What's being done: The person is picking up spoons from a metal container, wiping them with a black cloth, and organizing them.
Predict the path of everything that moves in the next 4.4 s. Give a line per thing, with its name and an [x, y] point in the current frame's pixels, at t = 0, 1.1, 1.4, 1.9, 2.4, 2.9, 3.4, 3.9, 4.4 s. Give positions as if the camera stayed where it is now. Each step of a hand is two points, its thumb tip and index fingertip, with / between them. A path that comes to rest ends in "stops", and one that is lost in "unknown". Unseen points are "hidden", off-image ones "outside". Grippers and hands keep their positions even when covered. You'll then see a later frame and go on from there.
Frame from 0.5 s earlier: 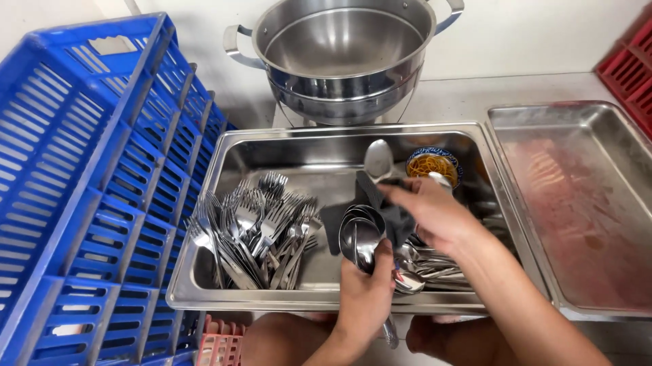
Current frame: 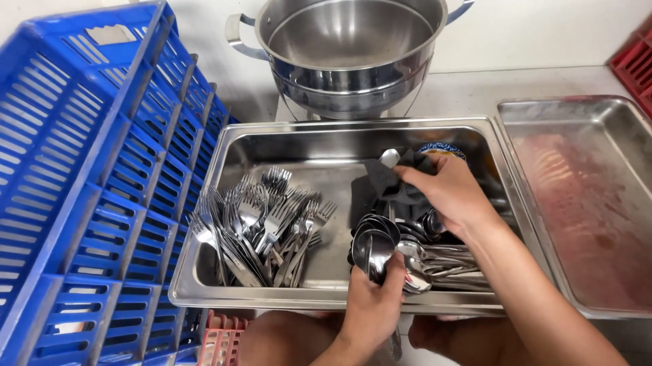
black cloth: [389, 185] [385, 194] [387, 177] [383, 199] [391, 221] [414, 196] [410, 201] [410, 197] [412, 195]
bunch of metal spoons: [374, 251] [375, 250] [380, 253] [372, 247] [361, 242] [363, 245] [371, 252] stops
single metal spoon: [390, 168] [382, 170] [390, 171] [380, 171] [371, 176] [375, 178] [384, 178] stops
left hand: [400, 253]/[404, 271] [400, 253]/[398, 275] [404, 258]/[402, 276] [397, 251]/[396, 262] [386, 246]/[379, 266] [386, 247]/[379, 264] [395, 254]/[394, 268] stops
right hand: [392, 171]/[393, 174] [382, 166]/[378, 170] [391, 161]/[390, 156] [379, 175]/[378, 168] [368, 198]/[362, 209] [435, 166]/[420, 159] [402, 189]/[388, 178] [412, 187]/[393, 176] [413, 184]/[393, 174]

